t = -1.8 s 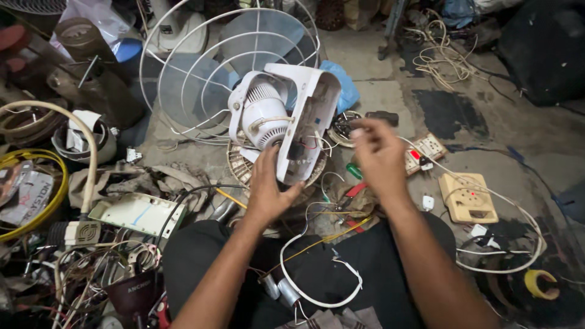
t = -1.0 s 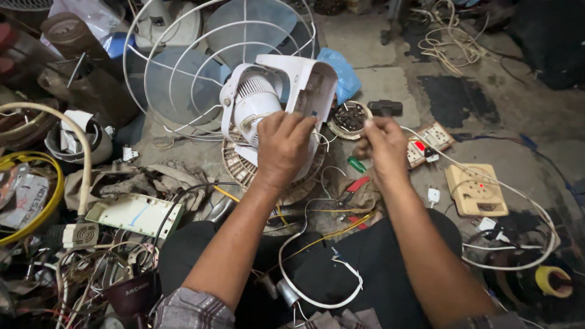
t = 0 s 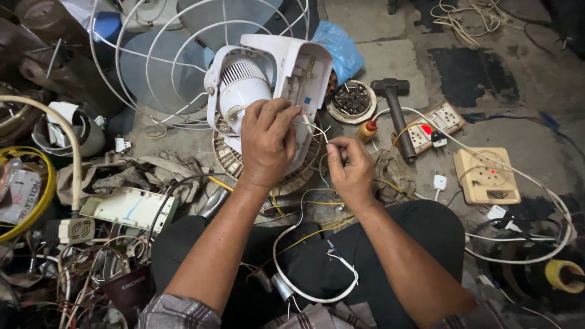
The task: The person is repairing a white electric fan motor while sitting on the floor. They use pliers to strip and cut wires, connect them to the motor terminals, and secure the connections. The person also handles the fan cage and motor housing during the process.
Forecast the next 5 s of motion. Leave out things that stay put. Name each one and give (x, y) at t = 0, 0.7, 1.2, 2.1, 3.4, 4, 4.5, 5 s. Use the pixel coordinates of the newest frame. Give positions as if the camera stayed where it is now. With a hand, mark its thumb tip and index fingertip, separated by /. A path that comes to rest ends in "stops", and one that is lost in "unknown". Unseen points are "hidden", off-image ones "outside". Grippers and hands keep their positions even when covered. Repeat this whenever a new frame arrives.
left hand: (289, 125)/(296, 107) (303, 129)/(304, 120) (311, 128)/(310, 111) (302, 137)/(298, 125) (305, 135)/(300, 126) (306, 132)/(304, 118) (309, 130)/(310, 113) (306, 130)/(306, 104)
right hand: (330, 146)/(334, 142) (323, 128)/(326, 124) (354, 141)/(358, 133) (351, 130)/(346, 134) (343, 134)/(340, 127) (340, 138)/(339, 130) (342, 136)/(342, 129) (344, 144)/(343, 136)

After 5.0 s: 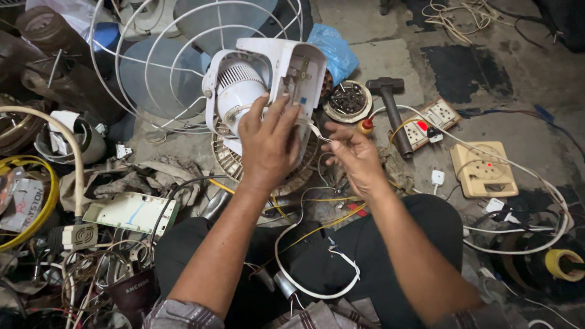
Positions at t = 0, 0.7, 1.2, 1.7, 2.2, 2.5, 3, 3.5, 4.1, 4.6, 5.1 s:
red-handled pliers: (342, 183) (342, 183) (342, 183) (342, 183) (342, 183) (342, 183) (342, 183) (342, 183) (378, 169) (421, 152) (412, 224)
white sleeved fan lead wire: (316, 132) (314, 133) (305, 128) (301, 129) (302, 131) (305, 131) (307, 132) (305, 141) (307, 134) stops
left hand: (296, 132)/(295, 106) (309, 145)/(311, 142) (302, 150)/(308, 154) (302, 154)/(305, 156) (303, 155)/(307, 155) (303, 155)/(306, 155) (310, 155)/(313, 154) (309, 157)/(312, 157) (314, 156)/(317, 146) (316, 152)/(319, 147) (316, 149)/(318, 145)
right hand: (335, 144)/(333, 136) (323, 166)/(322, 162) (315, 141)/(307, 134) (305, 137)/(302, 136) (310, 131)/(306, 132) (313, 132)/(309, 133) (312, 135)/(308, 130) (357, 168)/(350, 160) (351, 191)/(351, 183) (438, 166)/(441, 146) (412, 237)/(411, 209)

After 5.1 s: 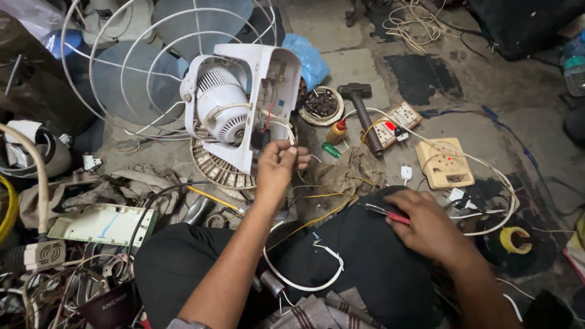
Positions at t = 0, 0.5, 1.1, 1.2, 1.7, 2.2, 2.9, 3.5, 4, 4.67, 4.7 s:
red-handled pliers: (388, 212) (323, 184) (311, 173) (311, 173) (312, 175) (308, 176) (306, 173) (308, 174) (309, 180) (304, 174) (303, 174)
left hand: (294, 148)/(295, 144) (296, 149)/(298, 144) (295, 153)/(299, 144) (295, 153)/(298, 145) (296, 153)/(299, 146) (296, 154)/(299, 146) (296, 155)/(299, 149) (295, 156)/(299, 149) (292, 159)/(293, 149) stops
right hand: (389, 225)/(386, 200) (323, 198)/(315, 186) (313, 189)/(307, 183) (313, 187)/(307, 181) (313, 191)/(306, 180) (309, 191)/(305, 186) (310, 188)/(305, 185) (307, 186)/(318, 165) (314, 185)/(310, 181) (311, 178)/(308, 177) (312, 177)/(307, 178)

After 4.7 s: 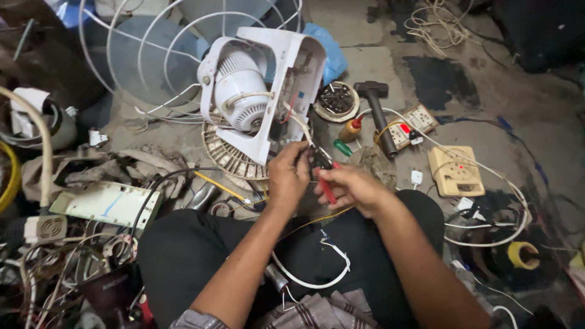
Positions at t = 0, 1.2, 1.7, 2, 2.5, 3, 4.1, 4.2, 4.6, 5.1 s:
red-handled pliers: (324, 171) (309, 194) stops
white sleeved fan lead wire: (304, 128) (309, 124) (308, 121) (311, 121) (311, 119) (314, 117) (309, 123) (309, 126) (305, 118) (305, 118)
left hand: (302, 155)/(306, 142) (307, 146)/(310, 142) (305, 141)/(311, 137) (310, 137)/(312, 133) (313, 140)/(322, 132) (317, 131)/(317, 125) (308, 139)/(312, 136) (308, 140)/(314, 138) (307, 147)/(313, 144) (237, 114)/(240, 96)
right hand: (325, 173)/(317, 174) (332, 170)/(342, 155) (317, 145)/(309, 153) (319, 144)/(314, 152) (323, 142)/(317, 148) (326, 139)/(319, 143) (354, 120)/(350, 127) (352, 123)/(348, 130) (363, 126)/(349, 136) (350, 114)/(339, 110)

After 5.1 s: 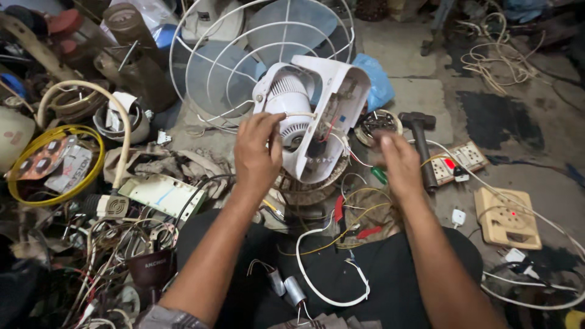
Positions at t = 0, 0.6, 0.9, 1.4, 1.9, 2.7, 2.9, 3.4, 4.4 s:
white electric fan with wire cage: (285, 95) (277, 97) (279, 93) (293, 90) (297, 90) stops
white sleeved fan lead wire: (340, 139) (331, 130) (339, 124) (360, 133) (358, 135) (353, 136) (357, 128) (365, 120) (363, 134)
left hand: (278, 133)/(282, 118) (290, 124)/(298, 116) (300, 129)/(309, 108) (351, 135)/(357, 123) (349, 140)/(354, 130) (342, 136)/(345, 131) (347, 134)/(346, 131) (358, 125)/(355, 117) (338, 134)/(349, 125)
right hand: (386, 142)/(376, 137) (341, 138)/(336, 130) (350, 136)/(345, 121) (358, 143)/(361, 129) (358, 145)/(351, 141) (354, 141)/(348, 138) (357, 135)/(350, 131) (366, 133)/(354, 128) (373, 130)/(367, 134)

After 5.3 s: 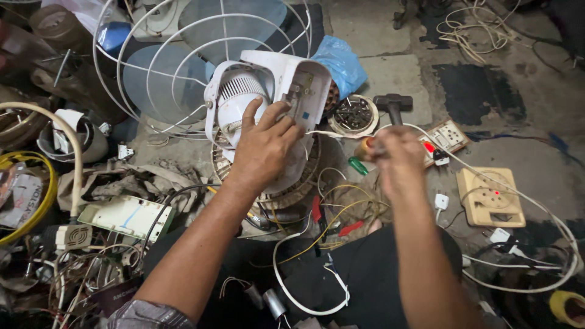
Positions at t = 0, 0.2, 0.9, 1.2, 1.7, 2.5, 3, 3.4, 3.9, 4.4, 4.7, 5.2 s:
white electric fan with wire cage: (242, 95) (242, 95) (234, 100) (230, 98) (225, 98) (228, 93) (202, 102) stops
white sleeved fan lead wire: (324, 133) (327, 138) (327, 138) (261, 119) (231, 121) (197, 147) (162, 152) (194, 150) (237, 112) (195, 101) (192, 110) (220, 103)
left hand: (293, 142)/(299, 131) (292, 140)/(303, 127) (242, 138)/(238, 109) (224, 121)/(235, 111) (217, 132)/(215, 122) (173, 157)/(184, 147) (154, 156)/(160, 146) (197, 141)/(193, 126) (237, 118)/(232, 111) (202, 105)/(204, 108) (209, 130)/(209, 124) (219, 133)/(207, 113)
right hand: (383, 133)/(385, 131) (413, 137)/(411, 139) (354, 171)/(360, 158) (355, 171)/(360, 161) (312, 115)/(316, 101) (277, 112)/(285, 103) (250, 121)/(246, 90) (175, 158)/(162, 120) (220, 108)/(228, 107) (168, 90)/(193, 98) (147, 85)/(173, 84) (213, 65)/(233, 81)

